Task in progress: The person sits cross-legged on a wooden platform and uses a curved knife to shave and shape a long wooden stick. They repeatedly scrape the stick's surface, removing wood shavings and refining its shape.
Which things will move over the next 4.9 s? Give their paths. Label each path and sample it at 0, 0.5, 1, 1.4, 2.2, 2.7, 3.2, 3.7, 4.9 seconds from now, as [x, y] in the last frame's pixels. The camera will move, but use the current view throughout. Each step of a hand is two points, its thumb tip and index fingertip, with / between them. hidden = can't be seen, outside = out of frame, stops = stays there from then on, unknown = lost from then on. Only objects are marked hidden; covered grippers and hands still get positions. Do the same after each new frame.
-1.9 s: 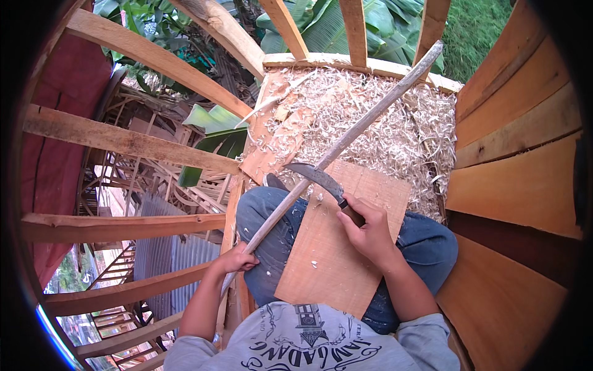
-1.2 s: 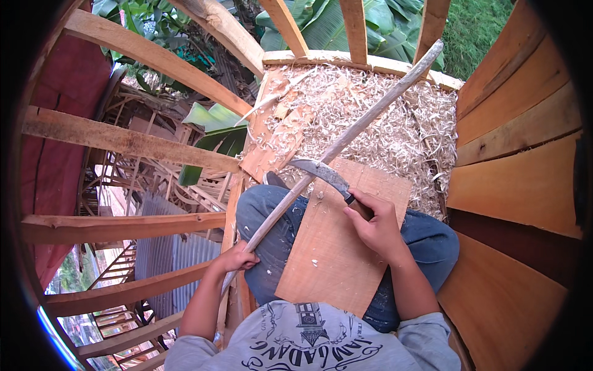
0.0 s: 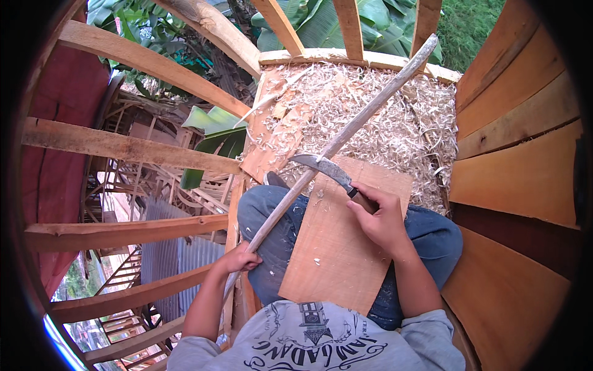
curved knife with wooden handle: [338, 174] [329, 180] [332, 177] [334, 179] [336, 177] [303, 209] [337, 173] [320, 192] [351, 158]
right hand: [350, 203]/[353, 182] [338, 214]/[340, 194] [341, 211]/[346, 190] [343, 209]/[346, 186] [345, 208]/[347, 188] [327, 227]/[324, 206] [345, 207]/[348, 204] [339, 209]/[346, 212] [356, 191]/[359, 195]

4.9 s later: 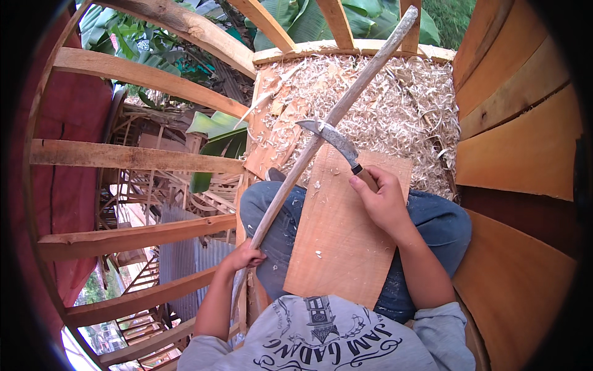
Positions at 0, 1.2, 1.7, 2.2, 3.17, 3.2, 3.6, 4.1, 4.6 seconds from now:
long wooden stick: [310, 151] [307, 152] [305, 150] [309, 152] [310, 160] [311, 161] [314, 162] [311, 151] [319, 166]
curved knife with wooden handle: [344, 147] [309, 189] [322, 175] [354, 137] [331, 161] [335, 157] [375, 133] [333, 170] [349, 156]
left hand: [263, 256]/[262, 253] [261, 257]/[264, 248] [262, 255]/[262, 251] [262, 258]/[266, 242] [264, 258]/[268, 249] [263, 258]/[268, 250] [265, 257]/[264, 257] [263, 258]/[258, 265] [267, 259]/[266, 263]
right hand: [351, 179]/[356, 184] [329, 209]/[338, 208] [343, 191]/[348, 195] [361, 169]/[359, 170] [351, 180]/[354, 180] [351, 180]/[354, 180] [374, 165]/[385, 179] [342, 188]/[363, 197] [356, 174]/[378, 186]

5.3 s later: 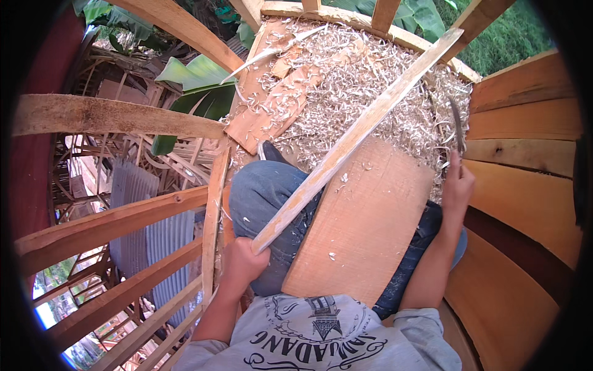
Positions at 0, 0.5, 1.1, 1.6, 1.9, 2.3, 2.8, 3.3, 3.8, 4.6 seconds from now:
long wooden stick: [341, 154] [342, 160] [338, 175] [330, 186] [341, 192] [342, 186] [352, 181] [345, 175] [350, 176] [344, 170]
curved knife with wooden handle: [459, 137] [369, 162] [451, 129] [446, 119] [438, 151] [455, 115] [371, 194] [400, 141] [451, 126] [454, 100]
right hand: [452, 150]/[451, 179] [376, 178]/[400, 195] [446, 151]/[447, 184] [451, 138]/[466, 170] [434, 173]/[446, 208] [458, 133]/[469, 169] [369, 213]/[397, 230] [395, 161]/[420, 182] [442, 144]/[446, 182] [453, 116]/[457, 155]

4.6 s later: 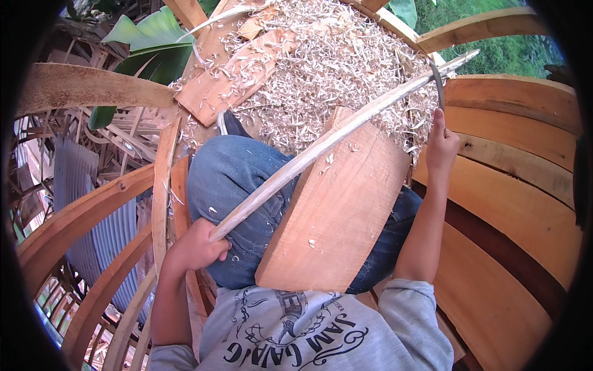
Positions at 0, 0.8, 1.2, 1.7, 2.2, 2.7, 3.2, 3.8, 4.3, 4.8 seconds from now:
long wooden stick: [317, 148] [316, 125] [317, 126] [314, 125] [316, 123] [310, 117] [310, 116] [307, 113] [291, 104] [288, 106]
curved knife with wooden handle: [440, 95] [370, 121] [358, 135] [362, 132] [312, 174] [355, 135] [359, 127] [356, 128] [346, 132] [348, 138]
left hand: [225, 244]/[222, 250] [220, 243]/[225, 237] [222, 243]/[227, 235] [221, 243]/[224, 232] [221, 241]/[227, 226] [218, 240]/[222, 222] [217, 240]/[219, 220] [216, 240]/[218, 217] [210, 241]/[208, 249] [212, 240]/[207, 247]
right hand: [437, 110]/[433, 145] [366, 146]/[379, 167] [361, 163]/[374, 164] [364, 153]/[376, 160] [334, 183]/[354, 180] [350, 167]/[363, 172] [362, 149]/[372, 154] [360, 153]/[373, 159] [359, 168]/[360, 161] [357, 174]/[364, 163]

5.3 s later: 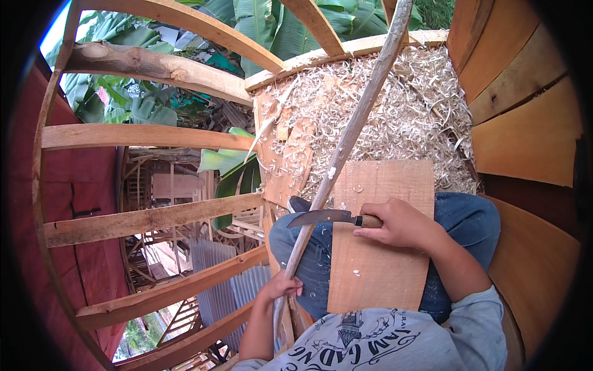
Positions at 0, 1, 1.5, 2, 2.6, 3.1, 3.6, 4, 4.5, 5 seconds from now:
curved knife with wooden handle: [335, 216] [347, 182] [351, 182] [348, 184] [334, 222] [349, 180] [349, 181] [346, 187] [345, 184] [353, 177]
right hand: [359, 235]/[370, 222] [363, 211]/[369, 210] [368, 212]/[379, 212] [365, 207]/[383, 205] [360, 236]/[373, 227] [364, 206]/[381, 202] [364, 207]/[380, 200] [362, 220]/[378, 213] [363, 210]/[376, 208] [364, 209]/[377, 210]

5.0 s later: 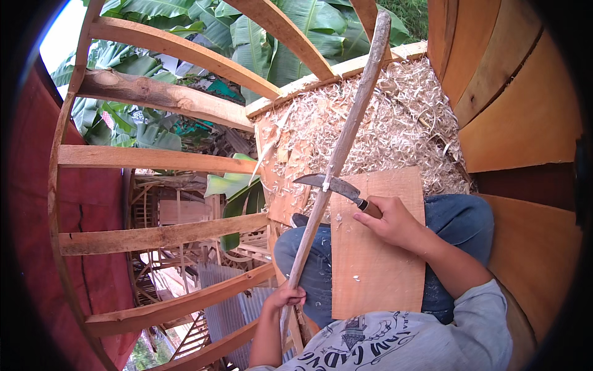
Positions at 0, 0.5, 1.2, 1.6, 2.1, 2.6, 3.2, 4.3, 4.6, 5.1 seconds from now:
curved knife with wooden handle: [345, 189] [343, 190] [345, 190] [334, 214] [332, 228] [343, 190] [343, 190] [351, 171] [340, 195] [337, 203]
right hand: [356, 217]/[370, 218] [360, 214]/[376, 211] [361, 213]/[376, 207] [352, 233]/[367, 229] [353, 239]/[365, 234] [358, 214]/[376, 220] [357, 215]/[372, 220] [363, 202]/[377, 213] [360, 203]/[378, 214] [353, 221]/[370, 225]

